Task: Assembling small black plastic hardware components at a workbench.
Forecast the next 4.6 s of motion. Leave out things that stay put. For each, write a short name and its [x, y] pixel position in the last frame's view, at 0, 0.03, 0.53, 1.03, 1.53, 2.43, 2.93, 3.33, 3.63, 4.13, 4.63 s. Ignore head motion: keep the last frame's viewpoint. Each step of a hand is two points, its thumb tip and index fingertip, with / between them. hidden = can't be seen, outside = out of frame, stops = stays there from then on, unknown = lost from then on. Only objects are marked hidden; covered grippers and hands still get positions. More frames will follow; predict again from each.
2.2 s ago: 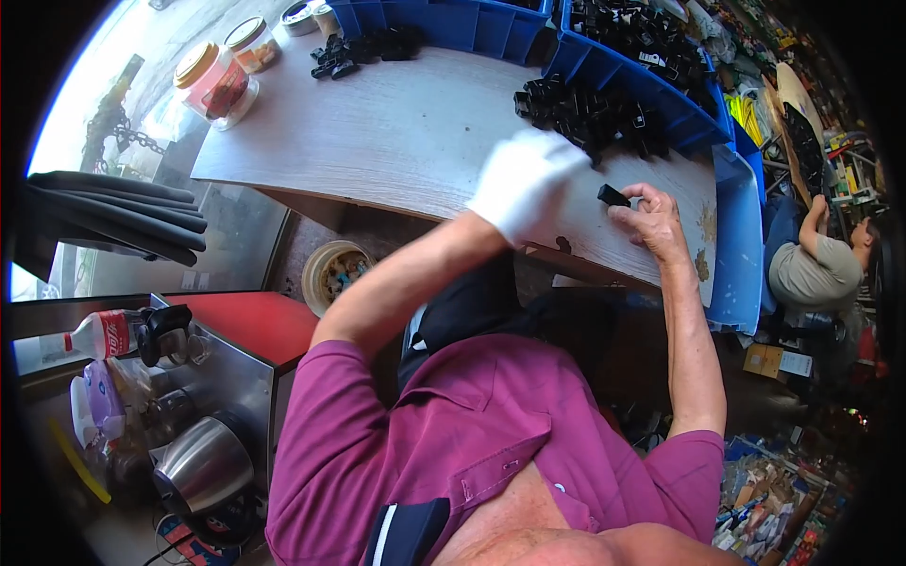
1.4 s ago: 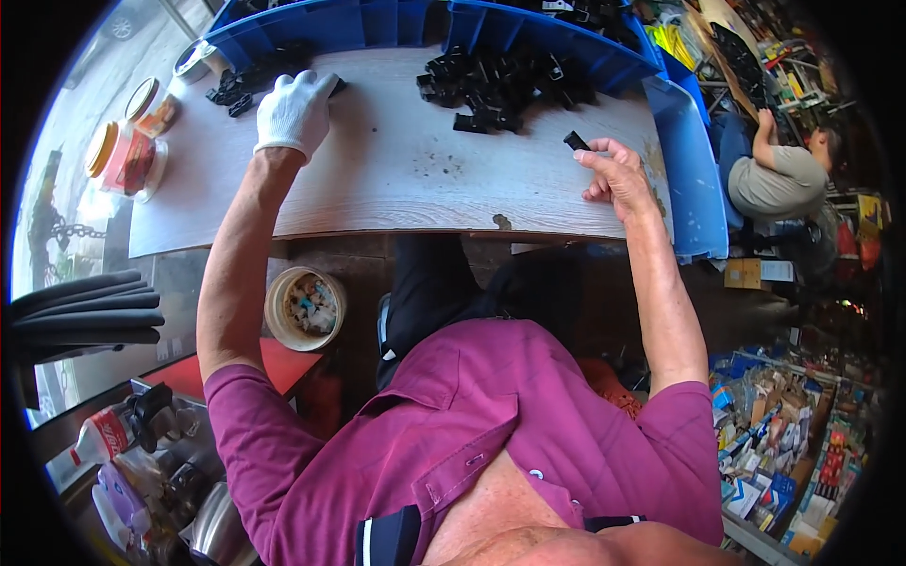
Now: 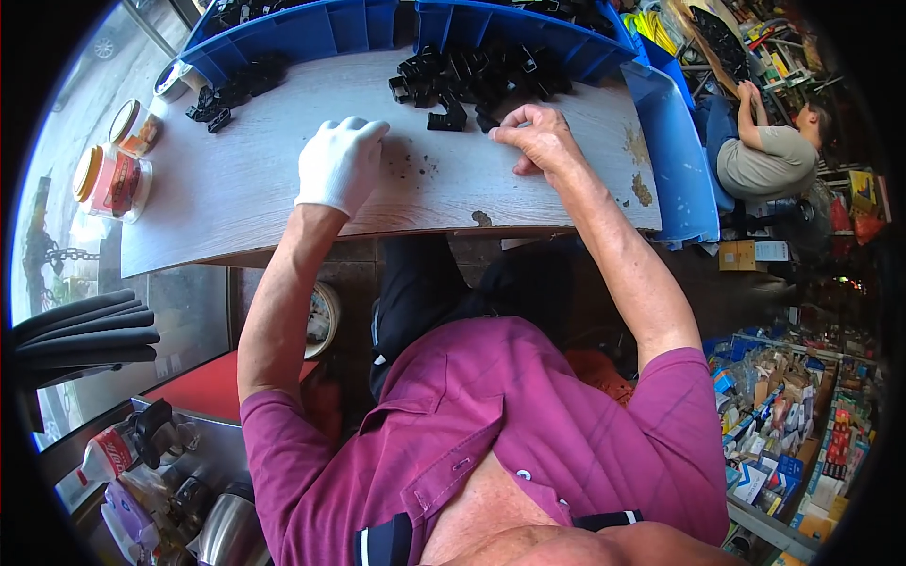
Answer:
small black plastic insert: hidden hidden [379, 136] [387, 120] [401, 119] [431, 142] [441, 143] hidden hidden hidden hidden
black plastic buckle housing: [486, 122] [485, 125] [483, 139] [477, 143] [476, 145] [468, 148] [468, 149] [490, 147] [491, 150] [542, 117] hidden
left hand: [371, 137]/[380, 119] [370, 138]/[381, 122] [369, 133]/[379, 120] [381, 145]/[378, 135] [390, 129]/[391, 122] [416, 148]/[416, 130] [426, 150]/[435, 133] [469, 155]/[485, 139] [468, 168]/[478, 150] [230, 120]/[229, 102] [301, 127]/[311, 110]
right hand: [491, 132]/[502, 131] [492, 133]/[503, 130] [486, 140]/[496, 139] [486, 148]/[494, 133] [483, 152]/[490, 123] [475, 162]/[475, 139] [475, 162]/[475, 142] [480, 155]/[476, 142] [482, 160]/[480, 144] [544, 127]/[553, 118] [505, 130]/[514, 118]

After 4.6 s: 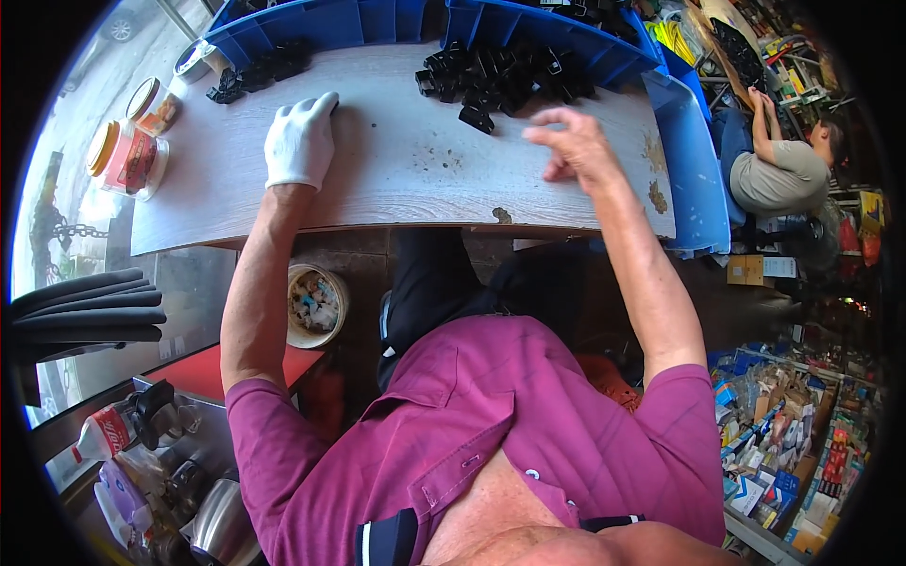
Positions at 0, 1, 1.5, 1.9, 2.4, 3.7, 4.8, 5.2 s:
black plastic buckle housing: [476, 120] [494, 130] [518, 132] [498, 136] [500, 129] [518, 125] hidden hidden
small black plastic insert: [334, 105] [484, 133] hidden hidden hidden hidden hidden hidden
small black plastic insert: hidden hidden hidden hidden hidden [264, 93] [382, 116] [374, 122]
left hand: [324, 113]/[336, 97] [473, 129]/[491, 116] [498, 144]/[514, 130] [459, 131]/[477, 110] [240, 85]/[233, 76] [254, 105]/[256, 100] [372, 124]/[374, 112] [368, 109]/[365, 104]
right hand: [528, 130]/[538, 119] [500, 139]/[500, 125] [508, 146]/[504, 132] [502, 150]/[506, 134] [500, 145]/[510, 132] [512, 138]/[519, 128] [549, 116]/[556, 110] [506, 108]/[523, 97]

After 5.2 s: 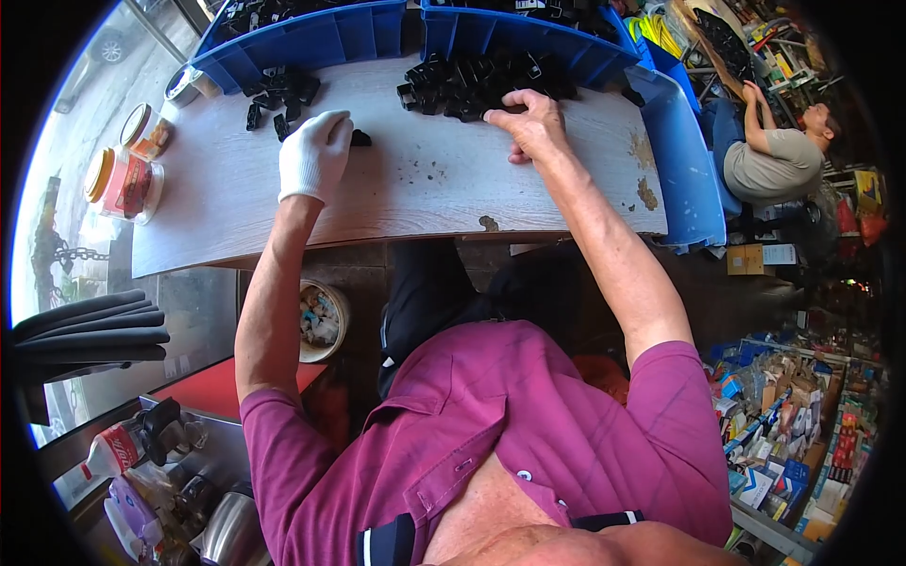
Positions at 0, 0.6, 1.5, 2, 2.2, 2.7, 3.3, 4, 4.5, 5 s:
small black plastic insert: [360, 139] [362, 124] [434, 126] [438, 124] [435, 125] [450, 129] [457, 136] hidden hidden hidden
black plastic buckle housing: hidden hidden [492, 120] [491, 114] [488, 111] [470, 150] [467, 150] [473, 152] [573, 116] hidden
small black plastic insert: [280, 126] [280, 126] [280, 126] [280, 126] [280, 126] [280, 126] [280, 126] [280, 126] [296, 127] [362, 134]
left hand: [352, 127]/[350, 121] [354, 126]/[348, 122] [428, 138]/[424, 115] [434, 137]/[428, 116] [434, 137]/[427, 115] [449, 142]/[443, 118] [451, 148]/[455, 128] [454, 166]/[464, 144] [295, 134]/[295, 120] [360, 143]/[359, 132]
right hand: [489, 116]/[506, 103] [496, 114]/[516, 109] [496, 127]/[507, 120] [489, 118]/[495, 117] [485, 125]/[495, 131] [489, 140]/[492, 142] [475, 156]/[478, 137] [474, 163]/[477, 148] [580, 132]/[587, 129] [509, 111]/[527, 98]

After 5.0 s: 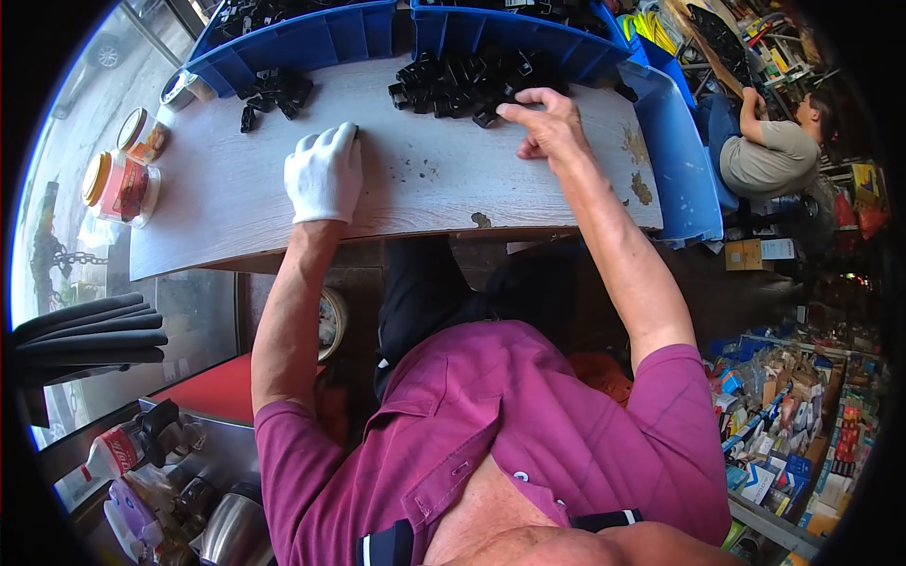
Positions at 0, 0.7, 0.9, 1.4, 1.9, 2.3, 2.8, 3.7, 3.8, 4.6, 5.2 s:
small black plastic insert: [355, 133] [377, 132] [389, 135] [461, 141] [457, 145] hidden hidden hidden hidden hidden hidden
black plastic buckle housing: hidden [493, 92] [497, 109] [473, 153] [465, 152] [470, 150] [465, 150] hidden hidden hidden hidden
small black plastic insert: [248, 120] [248, 120] [248, 120] [248, 120] [248, 120] [248, 120] [248, 120] [391, 149] [399, 149] [476, 138] hidden
black plastic buckle housing: [486, 116] [486, 116] [486, 116] [486, 116] [486, 116] [486, 116] [486, 116] [484, 117] [482, 119] [488, 136] [490, 144]
left hand: [354, 142]/[353, 132] [372, 143]/[374, 127] [390, 147]/[389, 127] [459, 153]/[456, 130] [449, 153]/[456, 136] [452, 167]/[461, 146] [371, 129]/[370, 106] [389, 163]/[386, 141] [395, 162]/[393, 140] [466, 134]/[484, 124] [460, 150]/[476, 130]
right hand: [501, 108]/[519, 96] [495, 101]/[500, 102] [497, 118]/[504, 120] [484, 146]/[490, 152] [473, 156]/[475, 137] [473, 163]/[469, 143] [471, 164]/[479, 148] [492, 129]/[501, 100] [490, 130]/[498, 102] [489, 148]/[492, 132] [494, 152]/[493, 138]

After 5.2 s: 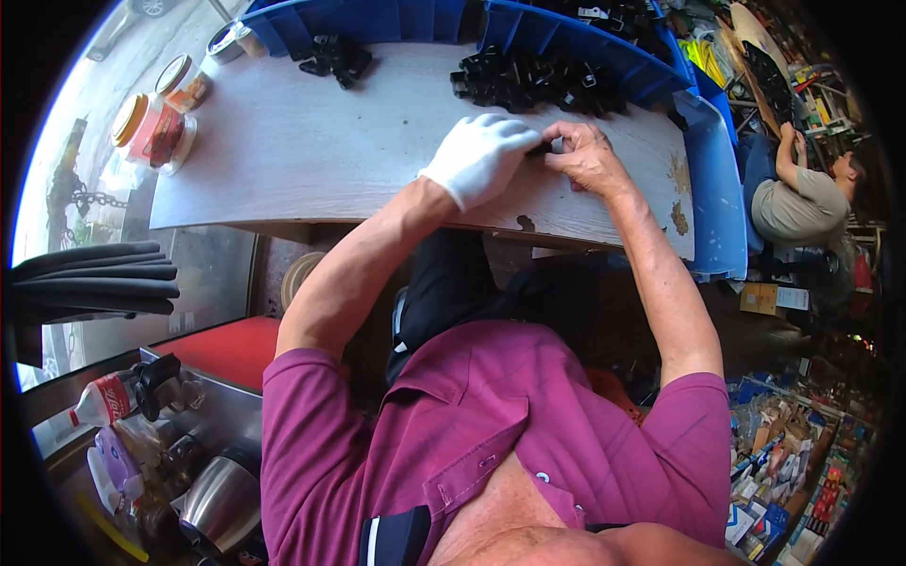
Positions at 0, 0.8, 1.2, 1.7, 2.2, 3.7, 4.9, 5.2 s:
small black plastic insert: hidden hidden [403, 111] [476, 126] [539, 144] hidden hidden hidden
black plastic buckle housing: hidden hidden [570, 100] [545, 132] [551, 144] hidden hidden hidden
small black plastic insert: hidden hidden hidden hidden hidden [378, 72] [543, 124] [532, 126]
left hand: [509, 149]/[528, 131] [364, 113]/[384, 91] [394, 120]/[401, 107] [466, 138]/[473, 116] [525, 139]/[546, 129] [371, 71]/[370, 68] [534, 132]/[536, 114] [525, 135]/[528, 116]
right hand: [541, 155]/[541, 141] [594, 120]/[606, 109] [553, 106]/[566, 90] [547, 147]/[555, 132] [540, 153]/[546, 140] [605, 118]/[614, 118] [550, 142]/[553, 146] [551, 154]/[552, 144]

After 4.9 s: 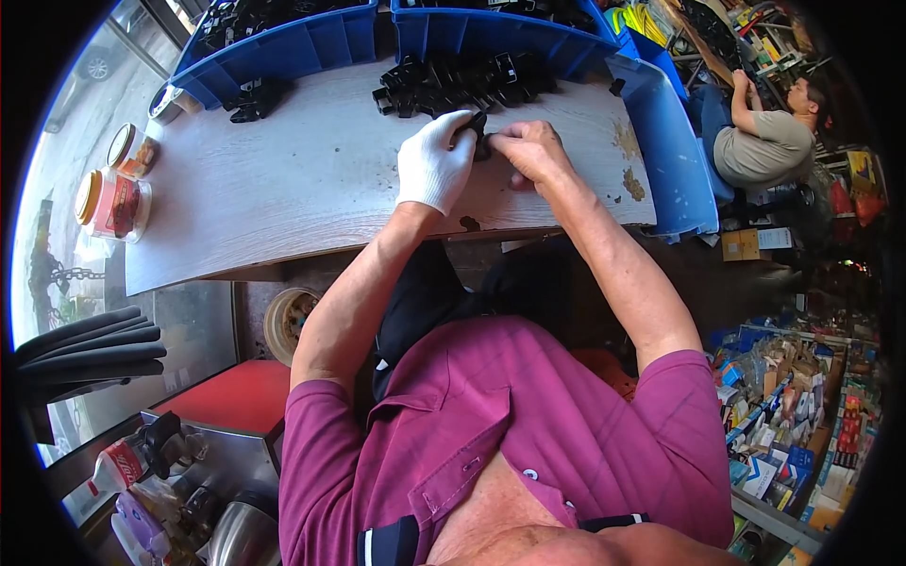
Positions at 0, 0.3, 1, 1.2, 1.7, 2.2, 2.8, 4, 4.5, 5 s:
black plastic buckle housing: [481, 147] [474, 145] [490, 144] [492, 145] [483, 137] [538, 115] hidden hidden hidden hidden
small black plastic insert: hidden hidden hidden hidden hidden [280, 131] [317, 140] hidden hidden hidden
left hand: [467, 131]/[467, 113] [459, 136]/[459, 117] [472, 165]/[479, 140] [467, 163]/[474, 143] [250, 117]/[247, 95] [270, 129]/[272, 125] [301, 142]/[320, 120] [453, 136]/[465, 126] [446, 148]/[460, 130] [326, 103]/[335, 82]
right hand: [489, 138]/[494, 141] [491, 150]/[491, 139] [488, 157]/[483, 138] [486, 157]/[484, 142] [486, 151]/[494, 140] [541, 121]/[550, 121] [504, 113]/[518, 101] [475, 141]/[470, 121] [471, 149]/[468, 130] [488, 140]/[499, 130]

